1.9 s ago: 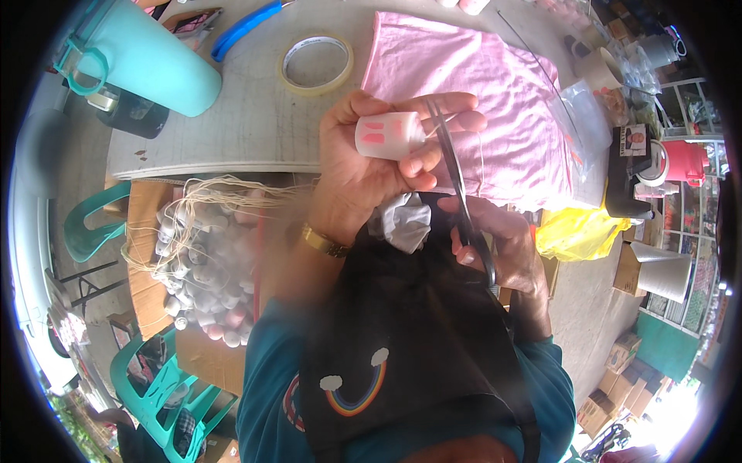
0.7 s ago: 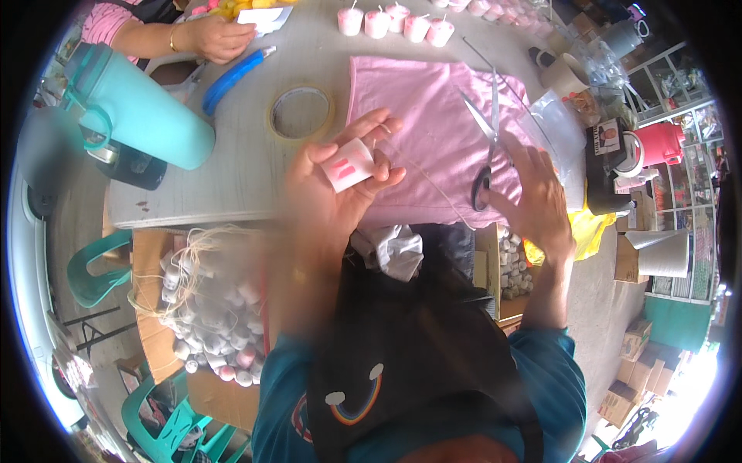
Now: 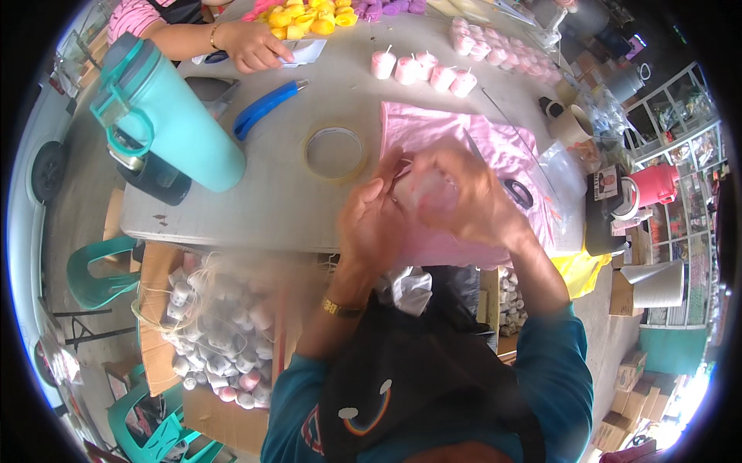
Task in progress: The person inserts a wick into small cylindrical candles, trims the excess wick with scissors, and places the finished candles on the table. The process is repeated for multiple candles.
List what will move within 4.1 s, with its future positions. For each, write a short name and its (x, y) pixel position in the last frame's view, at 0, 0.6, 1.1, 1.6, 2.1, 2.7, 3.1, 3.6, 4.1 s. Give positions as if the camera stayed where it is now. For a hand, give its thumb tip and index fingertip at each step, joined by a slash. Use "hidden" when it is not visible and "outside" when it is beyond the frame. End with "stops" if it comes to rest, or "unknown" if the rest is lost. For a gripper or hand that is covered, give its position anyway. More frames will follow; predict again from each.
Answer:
small pink and white candle: (420, 189) (434, 87) (360, 60) (370, 39) (368, 39) (368, 39) (371, 46) (387, 43) (387, 43)
length of white wick string: (428, 194) (410, 168) (430, 196) (428, 208) (427, 204) (426, 208) (428, 205) (436, 249) (443, 290)
left hand: (376, 180)/(404, 150) (388, 186)/(406, 154) (421, 194)/(433, 175) (417, 195)/(435, 185) (419, 199)/(438, 189) (417, 206)/(436, 193) (419, 203)/(438, 190) (411, 230)/(419, 230) (247, 265)/(246, 270)
right hand: (426, 201)/(423, 165) (437, 92)/(425, 76) (361, 59)/(352, 39) (368, 48)/(364, 29) (403, 55)/(391, 27) (388, 63)/(374, 47) (362, 53)/(363, 40) (401, 214)/(378, 196) (476, 263)/(465, 266)

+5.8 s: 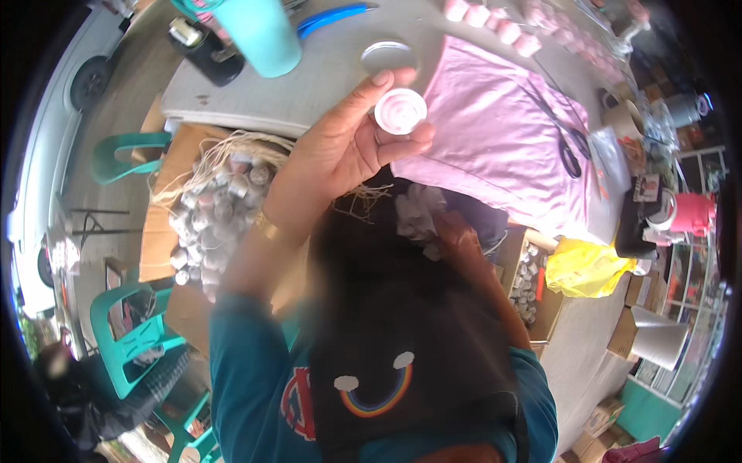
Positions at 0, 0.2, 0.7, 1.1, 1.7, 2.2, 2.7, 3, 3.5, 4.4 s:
length of white wick string: (495, 244) hidden hidden hidden (538, 172) (514, 149) (505, 144) (505, 149) (506, 158) (496, 204)
small pink and white candle: (400, 112) (435, 110) (449, 115) (462, 119) (483, 128) (484, 127) (482, 127) (469, 119) (472, 123) (483, 151)
crumpled white rag: (421, 216) (432, 212) (554, 180) (505, 215) (441, 223) stops
left hand: (362, 73)/(405, 85) (407, 67)/(442, 92) (559, 178)/(551, 159) (519, 192)/(509, 188) (445, 59)/(490, 98) (463, 68)/(494, 106) (481, 82)/(496, 108) (493, 95)/(485, 95) (502, 123)/(480, 100) (494, 172)/(489, 83)
right hand: (431, 232)/(430, 209) (462, 230)/(457, 205) (560, 171)/(564, 159) (497, 173)/(493, 169) (516, 174)/(532, 159) (511, 151)/(521, 143) (507, 145)/(514, 139) (510, 157)/(507, 136) (500, 178)/(504, 171) (512, 156)/(519, 144)

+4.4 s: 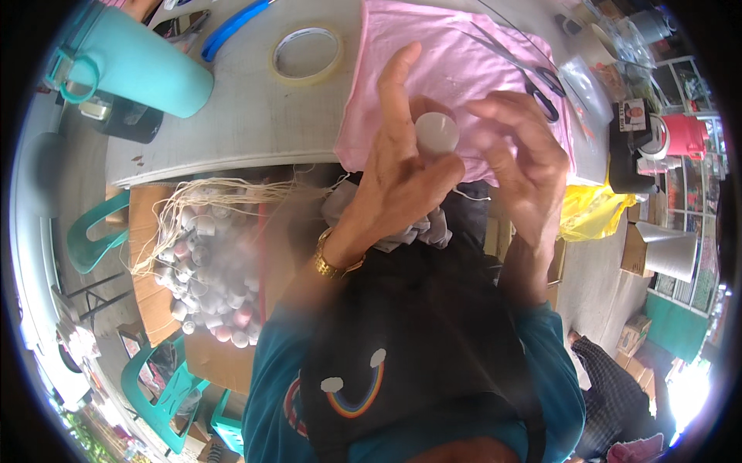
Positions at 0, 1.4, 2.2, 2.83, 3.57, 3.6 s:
length of white wick string: (466, 194) (458, 191) (452, 187) (445, 191) stops
small pink and white candle: (436, 134) (418, 153) (422, 159) (404, 134) (407, 162) (407, 162)
left hand: (456, 154)/(422, 50) (452, 137)/(452, 136) (439, 131)/(439, 122) (432, 125)/(428, 113) (445, 147)/(451, 139) (446, 149)/(452, 140)
right hand: (474, 131)/(478, 115) (467, 136)/(482, 126) (461, 123)/(461, 112) (466, 123)/(468, 115) (468, 136)/(473, 131) (469, 138)/(474, 133)

